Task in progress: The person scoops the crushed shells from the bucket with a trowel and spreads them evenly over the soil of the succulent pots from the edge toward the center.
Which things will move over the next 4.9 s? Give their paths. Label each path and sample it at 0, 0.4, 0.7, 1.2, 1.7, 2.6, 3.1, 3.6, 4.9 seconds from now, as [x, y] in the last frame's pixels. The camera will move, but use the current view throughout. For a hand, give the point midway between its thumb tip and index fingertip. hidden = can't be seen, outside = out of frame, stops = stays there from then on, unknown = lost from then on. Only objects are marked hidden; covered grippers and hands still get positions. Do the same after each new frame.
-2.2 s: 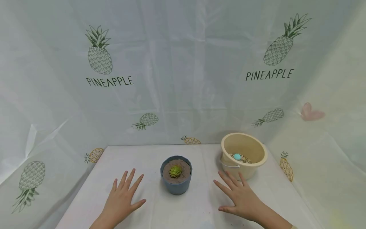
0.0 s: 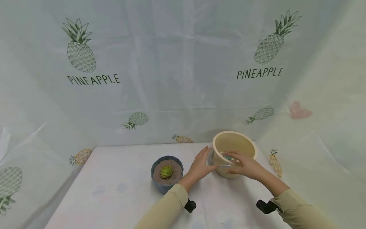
light blue trowel: [228, 158] [228, 158] [228, 158] [239, 153] [241, 150] [245, 152] [240, 151] [237, 152] [240, 153]
left hand: [217, 158] [222, 154] stops
right hand: [227, 165] [228, 164] [232, 159] [241, 152] [250, 147] [254, 148] [248, 151] [244, 152] [253, 150]

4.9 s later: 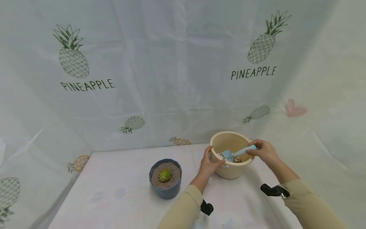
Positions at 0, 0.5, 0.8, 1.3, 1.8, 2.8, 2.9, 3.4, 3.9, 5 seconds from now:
light blue trowel: [237, 153] [239, 152] [241, 152] [243, 151] [243, 149] [208, 159] [203, 161] [182, 168] [172, 171] [170, 171]
left hand: [220, 154] [221, 153] [221, 153] [220, 155] [211, 157] [164, 176] [160, 178] [155, 185] [155, 185] unknown
right hand: [250, 149] [255, 150] [258, 150] [262, 150] [263, 149] [228, 156] [223, 158] [201, 163] [188, 165] [183, 163]

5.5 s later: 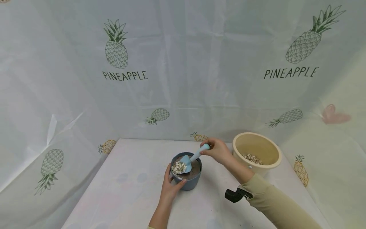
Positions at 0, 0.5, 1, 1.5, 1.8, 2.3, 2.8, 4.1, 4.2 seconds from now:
light blue trowel: [191, 159] [193, 157] [193, 158] [194, 158] [195, 159] [195, 158] [191, 156] [189, 151] [189, 152]
right hand: [202, 151] [204, 150] [204, 150] [205, 150] [206, 151] [206, 151] [201, 146] [197, 140] [197, 140]

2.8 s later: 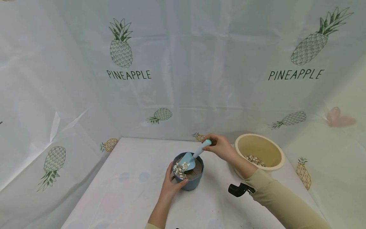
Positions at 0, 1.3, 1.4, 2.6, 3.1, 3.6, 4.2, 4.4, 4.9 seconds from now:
light blue trowel: [194, 156] [191, 152] [191, 152] [188, 151] [186, 152] [185, 155] [187, 159] [190, 160] [216, 155]
left hand: [180, 173] [181, 168] [181, 168] [173, 173] [171, 177] [173, 172] [174, 170] [174, 170] [193, 165]
right hand: [204, 147] [199, 141] [200, 141] [197, 143] [194, 145] [193, 149] [198, 155] [203, 155] [232, 153]

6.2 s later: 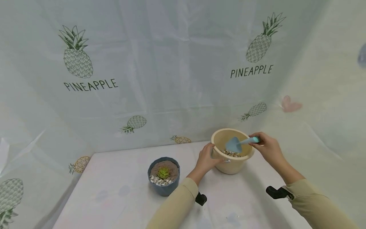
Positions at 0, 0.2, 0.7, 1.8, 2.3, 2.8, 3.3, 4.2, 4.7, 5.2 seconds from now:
light blue trowel: [240, 143] [240, 144] [241, 148] [233, 149] [233, 149] [234, 147] [235, 146] [238, 147] [242, 150] [235, 150]
left hand: [222, 153] [222, 149] [223, 150] [222, 149] [222, 149] [222, 149] [221, 149] [223, 151] [220, 156] [202, 162]
right hand: [253, 142] [253, 144] [249, 147] [242, 148] [242, 145] [246, 141] [249, 139] [257, 148] [262, 150] [255, 151]

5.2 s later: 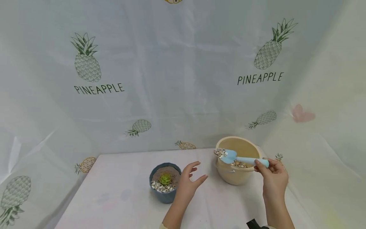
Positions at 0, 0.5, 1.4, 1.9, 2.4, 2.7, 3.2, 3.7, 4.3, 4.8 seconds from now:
light blue trowel: [240, 159] [214, 166] [181, 174] [176, 174] [170, 171] [169, 169] [167, 169] [166, 170] [163, 169] [163, 167]
left hand: [205, 170] [182, 171] [158, 183] [157, 179] [158, 179] [159, 180] [158, 181] [158, 182] [156, 185] [157, 185]
right hand: [262, 161] [233, 165] [198, 173] [192, 170] [183, 164] [179, 162] [176, 161] [173, 157] [168, 156] [168, 155]

